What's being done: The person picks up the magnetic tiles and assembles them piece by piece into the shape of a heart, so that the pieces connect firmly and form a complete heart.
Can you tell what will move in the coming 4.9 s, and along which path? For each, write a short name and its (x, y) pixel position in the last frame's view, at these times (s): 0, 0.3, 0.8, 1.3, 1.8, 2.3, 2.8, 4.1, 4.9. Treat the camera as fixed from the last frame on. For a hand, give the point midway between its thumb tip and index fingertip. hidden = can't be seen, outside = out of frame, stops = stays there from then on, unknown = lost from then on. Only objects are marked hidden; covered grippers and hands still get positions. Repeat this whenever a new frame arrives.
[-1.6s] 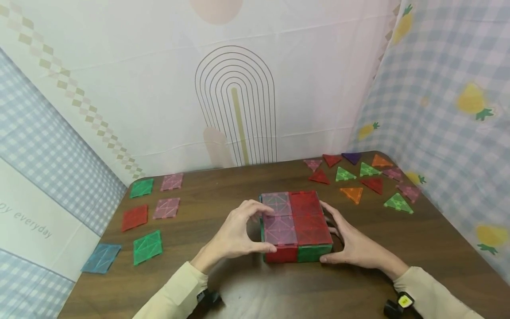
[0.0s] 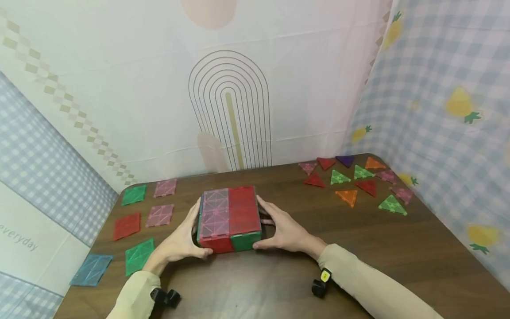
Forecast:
pink square magnetic tile: (215, 222) (205, 220) stops
box of square magnetic tiles: (229, 220) (219, 218) stops
red triangular magnetic tile: (314, 181) (314, 181) (314, 181) (314, 181) (314, 181) (314, 181) (318, 181) (306, 203) (304, 214)
orange triangular magnetic tile: (347, 197) (347, 197) (347, 197) (347, 197) (347, 197) (348, 197) (345, 197) (348, 199) (323, 212)
left hand: (209, 222) (199, 221) (191, 205) (228, 191) (308, 184) (320, 187) (319, 193) (310, 205) (307, 217)
right hand: (256, 220) (247, 218) (260, 214) (328, 193) (350, 194) (349, 196) (348, 198) (347, 196) (327, 210)

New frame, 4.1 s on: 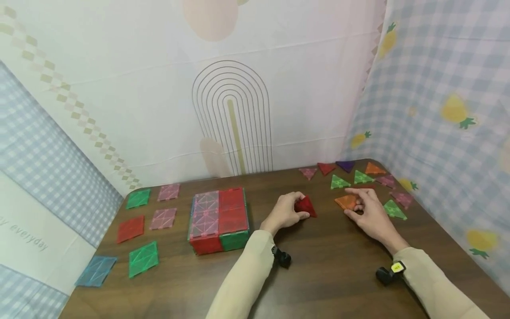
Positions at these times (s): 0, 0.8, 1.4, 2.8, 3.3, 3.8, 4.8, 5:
red triangular magnetic tile: (306, 206) (303, 218) (303, 218) (300, 216) (299, 216) (299, 217) (283, 198) (273, 196)
orange triangular magnetic tile: (347, 202) (322, 215) (316, 215) (313, 215) (313, 214) (313, 215) (295, 197) (283, 195)
green triangular magnetic tile: (394, 210) (394, 210) (394, 210) (385, 212) (331, 219) (327, 218) (309, 201) (296, 199)
left hand: (310, 208) (307, 220) (307, 221) (304, 220) (304, 220) (304, 220) (302, 231) (301, 231)
right hand: (347, 200) (326, 213) (323, 212) (376, 207) (327, 220) (322, 218) (303, 202) (291, 199)

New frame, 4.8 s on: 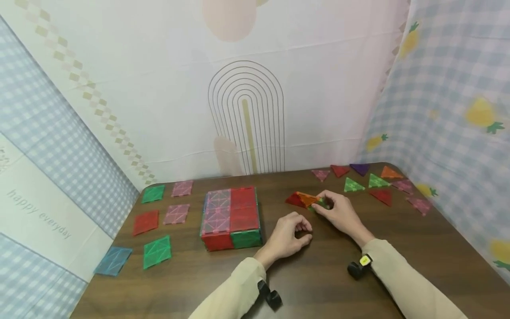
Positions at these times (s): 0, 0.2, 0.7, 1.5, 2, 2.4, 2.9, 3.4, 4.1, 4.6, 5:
red triangular magnetic tile: (295, 199) (284, 197) (277, 195) stops
orange triangular magnetic tile: (307, 198) (295, 196) (288, 195) stops
green triangular magnetic tile: (321, 203) (307, 200) (301, 199) (300, 203) stops
green triangular magnetic tile: (352, 186) (352, 186) (352, 186) (352, 186) (352, 186) (352, 186) (352, 186) (354, 185) (351, 213) (350, 227) (318, 228)
red triangular magnetic tile: (382, 196) (382, 196) (382, 196) (380, 195) (379, 195) (382, 200) (381, 200) (382, 202) (382, 204) (380, 203) (363, 209)
left hand: (313, 233) (312, 233) (312, 232) (313, 233) (335, 220) (354, 206) (357, 199) (359, 197) (357, 216) (355, 228) (323, 229)
right hand: (315, 203) (303, 200) (298, 201) (361, 190) (386, 200) (385, 205) (383, 206) (384, 203) (379, 198) (376, 201) (361, 208)

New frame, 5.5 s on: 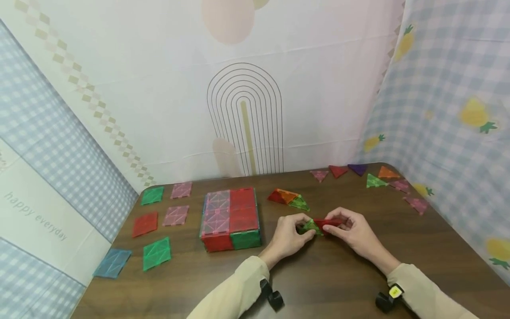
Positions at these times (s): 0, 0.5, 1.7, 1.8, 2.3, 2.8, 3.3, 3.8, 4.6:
green triangular magnetic tile: (311, 227) (311, 227) (311, 227) (311, 227) (311, 226) (312, 227) (311, 228) (291, 215) (271, 205)
red triangular magnetic tile: (325, 224) (325, 226) (325, 226) (325, 225) (325, 225) (325, 225) (326, 226) (304, 217) (283, 207)
pink triangular magnetic tile: (417, 204) (417, 204) (418, 205) (417, 204) (369, 221) (341, 228) (340, 229) (320, 224) (295, 214)
left hand: (318, 228) (317, 227) (317, 227) (317, 227) (317, 227) (317, 227) (315, 226) (311, 241) (311, 240)
right hand: (328, 223) (345, 210) (417, 202) (415, 201) (367, 220) (341, 230) (341, 231) (318, 225) (296, 215)

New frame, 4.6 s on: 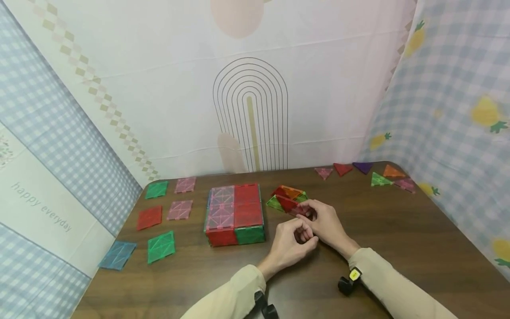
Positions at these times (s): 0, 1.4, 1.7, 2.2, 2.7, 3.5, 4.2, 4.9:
green triangular magnetic tile: (379, 180) (379, 180) (379, 180) (379, 180) (379, 180) (381, 180) (375, 197) (366, 207)
pink triangular magnetic tile: (406, 184) (406, 184) (406, 184) (406, 184) (406, 184) (406, 184) (404, 185) (404, 196)
left hand: (315, 238) (324, 234) (343, 224) (364, 203) (366, 192) (386, 193) (373, 198) (372, 206)
right hand: (300, 212) (413, 189) (410, 190) (407, 192) (406, 192) (409, 192) (407, 193) (401, 201)

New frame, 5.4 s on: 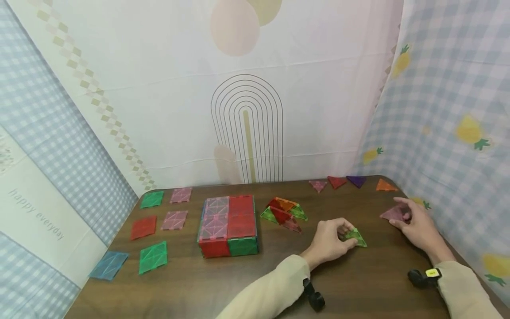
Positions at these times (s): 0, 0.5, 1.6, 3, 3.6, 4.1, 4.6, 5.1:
green triangular magnetic tile: (355, 237) (330, 247) stops
pink triangular magnetic tile: (394, 214) (387, 214) (344, 243) (345, 244) stops
orange triangular magnetic tile: (384, 185) (384, 185) (384, 185) (382, 185) (386, 205) (373, 227) (360, 246) (362, 247)
left hand: (357, 235) (332, 246) stops
right hand: (393, 209) (385, 216) (352, 222) (384, 190) (381, 203) (368, 226) (354, 251) (358, 250)

